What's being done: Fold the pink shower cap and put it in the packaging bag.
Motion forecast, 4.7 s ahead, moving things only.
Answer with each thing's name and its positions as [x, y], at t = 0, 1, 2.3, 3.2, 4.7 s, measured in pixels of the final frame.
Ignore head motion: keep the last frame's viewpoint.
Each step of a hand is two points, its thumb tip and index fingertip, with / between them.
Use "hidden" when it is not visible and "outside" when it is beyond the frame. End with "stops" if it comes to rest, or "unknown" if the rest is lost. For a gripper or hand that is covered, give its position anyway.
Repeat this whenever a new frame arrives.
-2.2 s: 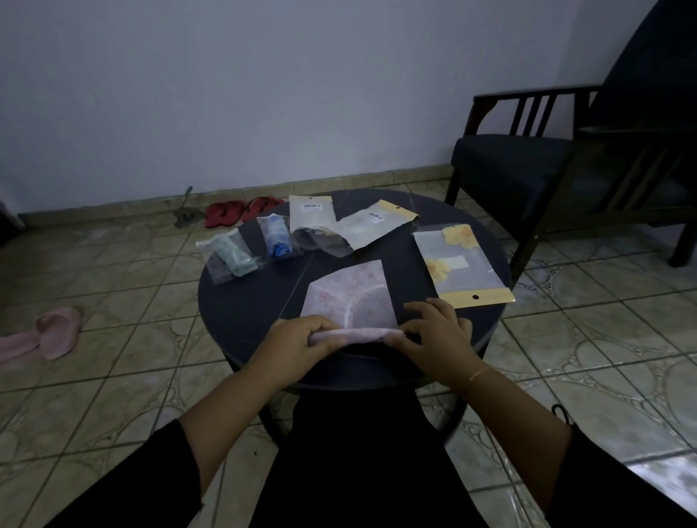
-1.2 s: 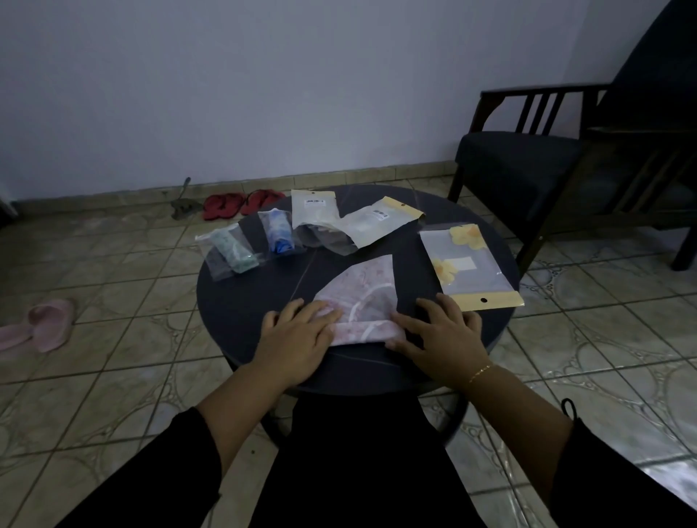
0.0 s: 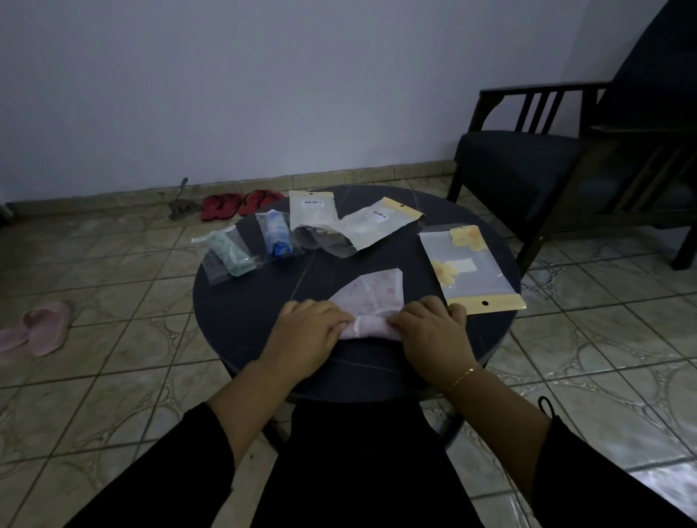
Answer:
pink shower cap: [368, 309] [372, 316] [358, 312] [365, 323] [477, 235]
yellow floral packaging bag: [469, 268] [469, 268] [469, 268] [469, 268] [377, 264]
left hand: [347, 323]/[353, 315] [365, 330]/[356, 312] [344, 292]/[333, 272] [343, 317]/[343, 337] [341, 291]/[347, 305]
right hand: [395, 330]/[388, 317] [392, 317]/[397, 305] [366, 293]/[376, 270] [395, 325]/[399, 317] [482, 272]/[499, 251]

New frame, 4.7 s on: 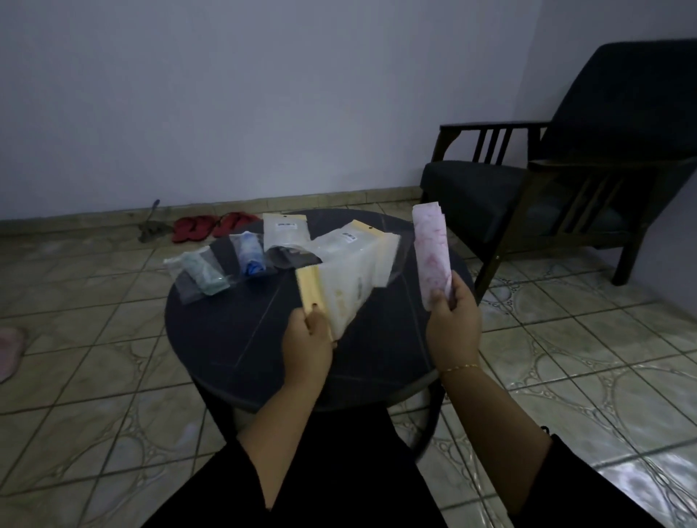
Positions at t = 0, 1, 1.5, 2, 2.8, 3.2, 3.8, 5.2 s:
pink shower cap: [432, 254] [403, 315] [403, 318] [404, 328] [381, 318] hidden hidden hidden
yellow floral packaging bag: [346, 281] [306, 316] [303, 314] [304, 318] [303, 326] [300, 327] [305, 322] [335, 312]
left hand: [312, 306]/[318, 319] [378, 318]/[346, 285] [363, 312]/[347, 281] [368, 317]/[354, 278] [367, 332]/[363, 294] [373, 334]/[340, 277] [356, 329]/[365, 321] [310, 346]/[306, 355]
right hand: [438, 286]/[452, 267] [425, 320]/[429, 313] [426, 320]/[420, 315] [422, 327]/[423, 325] [384, 308]/[389, 306] [393, 295]/[396, 288] [417, 301]/[412, 296] [367, 333]/[371, 348]

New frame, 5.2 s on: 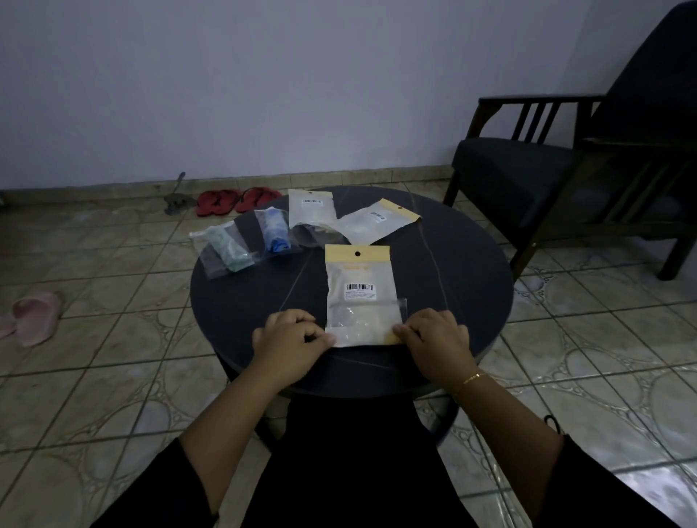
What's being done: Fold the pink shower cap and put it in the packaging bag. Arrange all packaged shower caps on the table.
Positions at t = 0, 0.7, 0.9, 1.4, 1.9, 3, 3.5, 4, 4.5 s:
pink shower cap: hidden hidden hidden hidden [448, 270] [463, 242] stops
yellow floral packaging bag: [363, 296] [358, 293] [358, 293] [367, 290] [444, 269] [465, 243] stops
yellow floral bag with blue shower cap: [374, 222] [374, 222] [374, 222] [374, 222] [374, 222] [363, 252] [372, 262] [377, 268] [378, 264]
left hand: [335, 329]/[330, 339] [346, 326]/[355, 294] [343, 324]/[351, 297] [348, 311]/[342, 309] [442, 289]/[446, 283] [393, 315]/[399, 315] [377, 305]/[381, 263] [368, 307]/[379, 281] [352, 299]/[357, 294]
right hand: [395, 319]/[398, 335] [388, 332]/[377, 299] [390, 322]/[379, 298] [387, 320]/[393, 298] [452, 286]/[515, 276] [401, 296]/[391, 266] [392, 307]/[386, 268] [422, 315]/[389, 289] [402, 300]/[398, 295]

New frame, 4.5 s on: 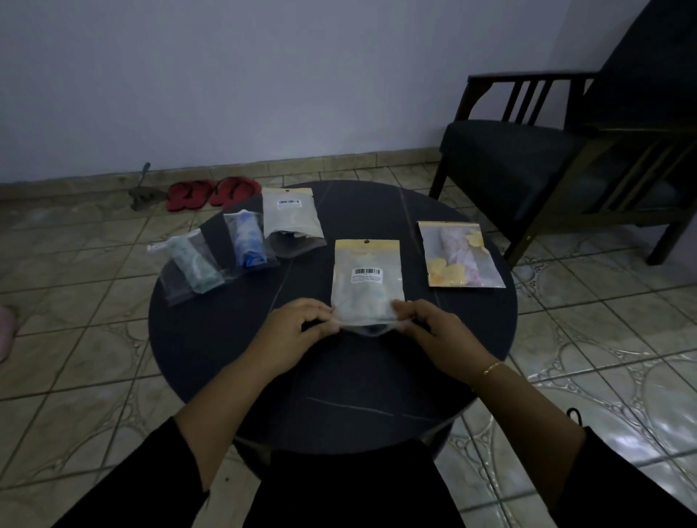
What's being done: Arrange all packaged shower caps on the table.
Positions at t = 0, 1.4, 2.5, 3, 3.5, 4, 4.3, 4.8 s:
yellow floral bag with blue shower cap: [367, 284] [370, 282] [407, 248] [409, 243] stops
yellow floral bag with gray patterned shower cap: [292, 216] [292, 216] [292, 216] [292, 216] [306, 246] [324, 287] [323, 286] [328, 312]
left hand: [338, 325]/[344, 319] [337, 311]/[341, 286] [411, 281]/[416, 249] [396, 263]/[376, 226] [336, 302]/[329, 294] [278, 324]/[291, 304] [299, 329]/[299, 316] [286, 342]/[280, 358]
right hand: [395, 324]/[391, 317] [389, 314]/[379, 285] [442, 284]/[456, 259] [434, 280]/[445, 242] [369, 310]/[362, 263] [364, 325]/[357, 293] [362, 329]/[358, 310] [376, 328]/[377, 350]

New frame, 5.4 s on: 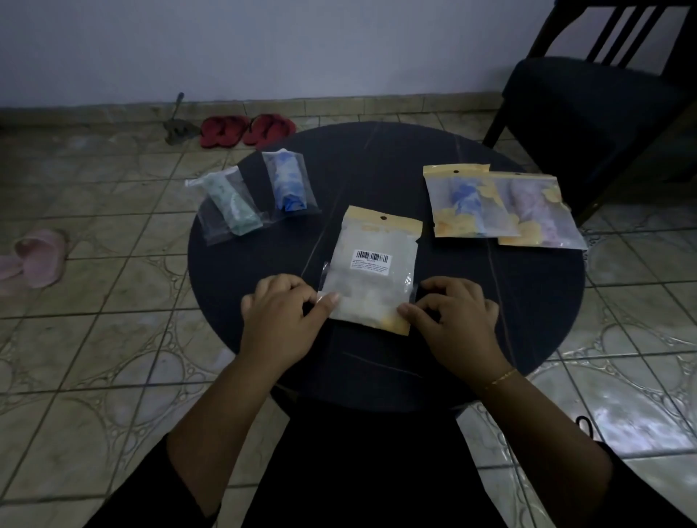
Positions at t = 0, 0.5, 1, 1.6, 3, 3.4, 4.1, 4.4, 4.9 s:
pink shower cap: [534, 211] [534, 211] [534, 211] [534, 211] [534, 211] [534, 211] [534, 211] [534, 211] [534, 190]
yellow floral bag with gray patterned shower cap: [371, 269] [367, 266] [368, 218] [405, 192] stops
clear packet with blue shower cap: [289, 182] [289, 182] [289, 182] [289, 182] [310, 236] [311, 236] [321, 222] [343, 183] [349, 181]
left hand: [335, 291]/[319, 304] [336, 299]/[341, 274] [388, 260]/[361, 223] [442, 236]/[435, 195] [323, 287]/[325, 257] [307, 275]/[311, 246] [327, 248]/[306, 239] [353, 216]/[356, 200] [399, 221]/[402, 194]
right hand: [400, 303]/[404, 310] [388, 314]/[377, 285] [391, 269]/[380, 249] [456, 245]/[461, 214] [335, 281]/[340, 247] [336, 262]/[341, 239] [344, 254]/[343, 237] [412, 228]/[416, 203] [488, 218]/[484, 200]

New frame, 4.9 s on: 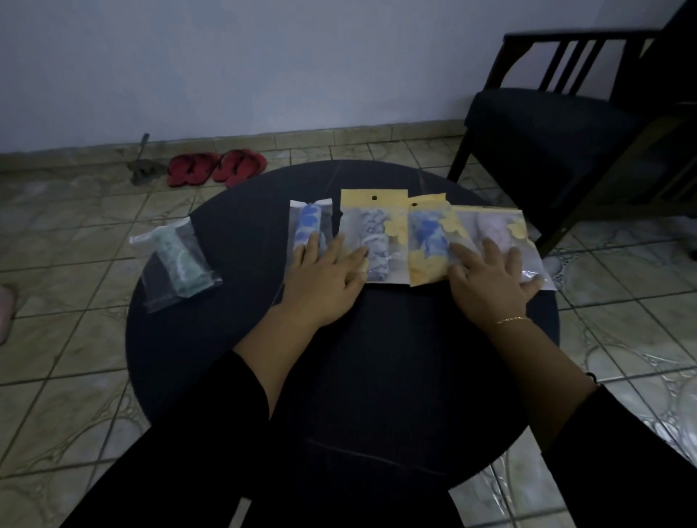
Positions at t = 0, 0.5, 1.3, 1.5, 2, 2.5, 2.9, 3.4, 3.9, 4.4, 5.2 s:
pink shower cap: [498, 233] [491, 215] [487, 227] stops
yellow floral packaging bag: [504, 240] [498, 223] stops
yellow floral bag with blue shower cap: [435, 238] [431, 221] stops
yellow floral bag with gray patterned shower cap: [375, 236] [375, 218] [369, 218] stops
clear packet with blue shower cap: [308, 229] [315, 214] [312, 212] [310, 223] stops
clear packet with green shower cap: [179, 262] [179, 262] [179, 262] [179, 262] [155, 244] [233, 308] [241, 318] [236, 311] [233, 313] [231, 314] [239, 314]
left hand: [362, 270]/[364, 240] [371, 248]/[365, 228] [378, 259]/[359, 225] [374, 269]/[351, 221] [241, 283]/[189, 242] [240, 381]/[247, 328] [253, 388]/[234, 387] [253, 388]/[229, 393] [254, 388]/[231, 378] [236, 356]/[234, 335] [217, 374]/[232, 310]
right hand: [454, 262]/[449, 241] [449, 237]/[449, 224] [433, 237]/[455, 214] [414, 240]/[439, 211] [268, 309]/[277, 257] [268, 367]/[253, 319] [264, 363]/[257, 333] [248, 359]/[244, 322] [258, 363]/[253, 338] [258, 352]/[272, 360] [264, 356]/[263, 327]

